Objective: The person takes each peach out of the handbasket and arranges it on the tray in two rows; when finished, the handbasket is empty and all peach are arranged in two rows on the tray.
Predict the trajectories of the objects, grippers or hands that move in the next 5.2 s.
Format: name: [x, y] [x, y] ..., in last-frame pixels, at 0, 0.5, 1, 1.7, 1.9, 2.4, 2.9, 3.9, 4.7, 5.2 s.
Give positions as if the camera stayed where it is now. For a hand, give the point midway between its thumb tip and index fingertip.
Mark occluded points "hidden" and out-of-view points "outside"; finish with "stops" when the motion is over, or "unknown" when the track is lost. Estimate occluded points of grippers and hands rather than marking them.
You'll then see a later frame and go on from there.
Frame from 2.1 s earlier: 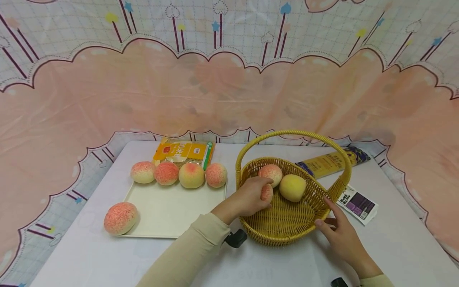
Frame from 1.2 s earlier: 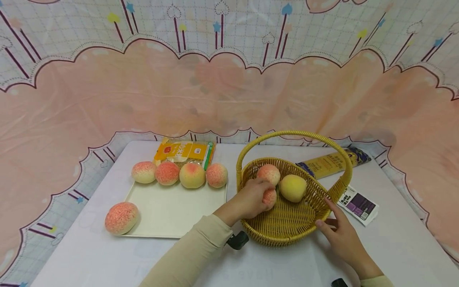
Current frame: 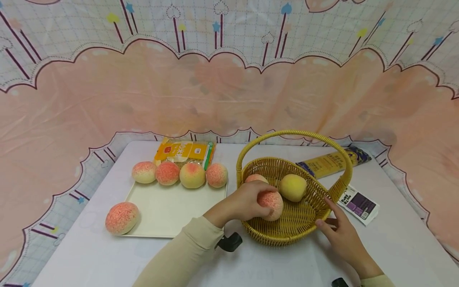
pink speckled peach: [270, 205] [267, 208] [255, 211] [229, 206] [221, 204] [198, 201] [179, 206] [165, 215] [165, 215] [159, 212]
left hand: [268, 200] [266, 203] [254, 205] [228, 201] [218, 199] [195, 196] [177, 199] [163, 210] [165, 211] [158, 209]

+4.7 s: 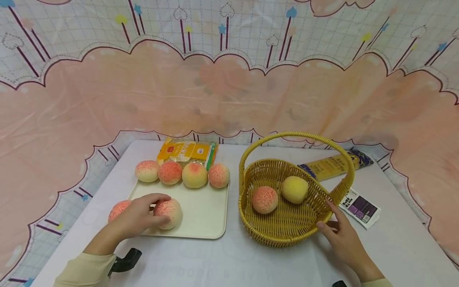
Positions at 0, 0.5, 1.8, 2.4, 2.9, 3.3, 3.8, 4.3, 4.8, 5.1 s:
pink speckled peach: [167, 214] [161, 211] [152, 212] [153, 214] stops
left hand: [167, 210] [160, 208] [152, 209] [154, 212] [153, 215] [153, 213] [158, 209] [157, 207] [181, 206] [211, 210]

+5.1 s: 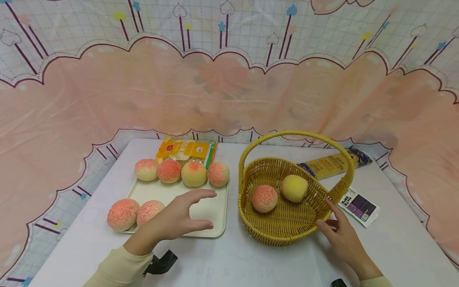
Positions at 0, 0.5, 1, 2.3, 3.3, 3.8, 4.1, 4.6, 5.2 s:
pink speckled peach: [264, 199] [264, 199] [264, 199] [268, 202] [272, 210] [276, 209] [274, 211] [259, 213] [224, 211]
left hand: [211, 208] [254, 205] [270, 198] [272, 201] [274, 209] [276, 206] [273, 207] [259, 209] [222, 210]

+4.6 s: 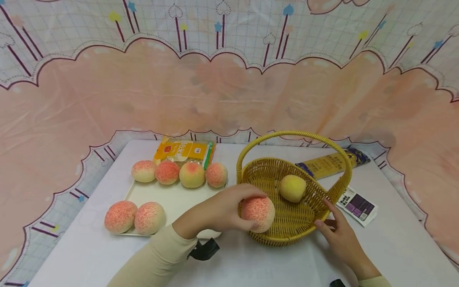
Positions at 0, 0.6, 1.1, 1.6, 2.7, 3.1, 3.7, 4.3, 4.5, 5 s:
pink speckled peach: [257, 214] [222, 212] [195, 206] [182, 207] [176, 216] [176, 220] stops
left hand: [257, 209] [219, 211] [193, 205] [181, 206] [174, 215] stops

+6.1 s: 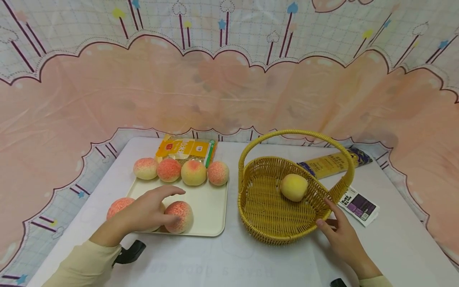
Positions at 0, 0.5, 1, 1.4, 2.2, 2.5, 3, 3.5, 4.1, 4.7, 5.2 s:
yellow peach with a red blush: [293, 187] [293, 187] [293, 187] [293, 187] [294, 187] [294, 188] [298, 189] [302, 194] [305, 200] [305, 206] [304, 207]
left hand: [178, 205] [210, 212] [254, 208] [278, 190] [294, 181] [293, 182] [292, 184] [296, 189] [301, 198] [300, 202] [303, 202]

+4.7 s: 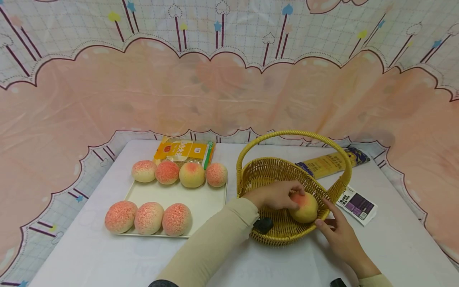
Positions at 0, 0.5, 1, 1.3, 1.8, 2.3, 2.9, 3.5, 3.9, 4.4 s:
yellow peach with a red blush: [303, 206] [303, 207] [302, 207] [300, 206] [296, 203] [290, 206] [274, 213] [247, 212] [229, 213] [213, 210]
left hand: [298, 202] [301, 202] [300, 203] [300, 202] [295, 199] [290, 202] [273, 208] [245, 208] [225, 208] [210, 206]

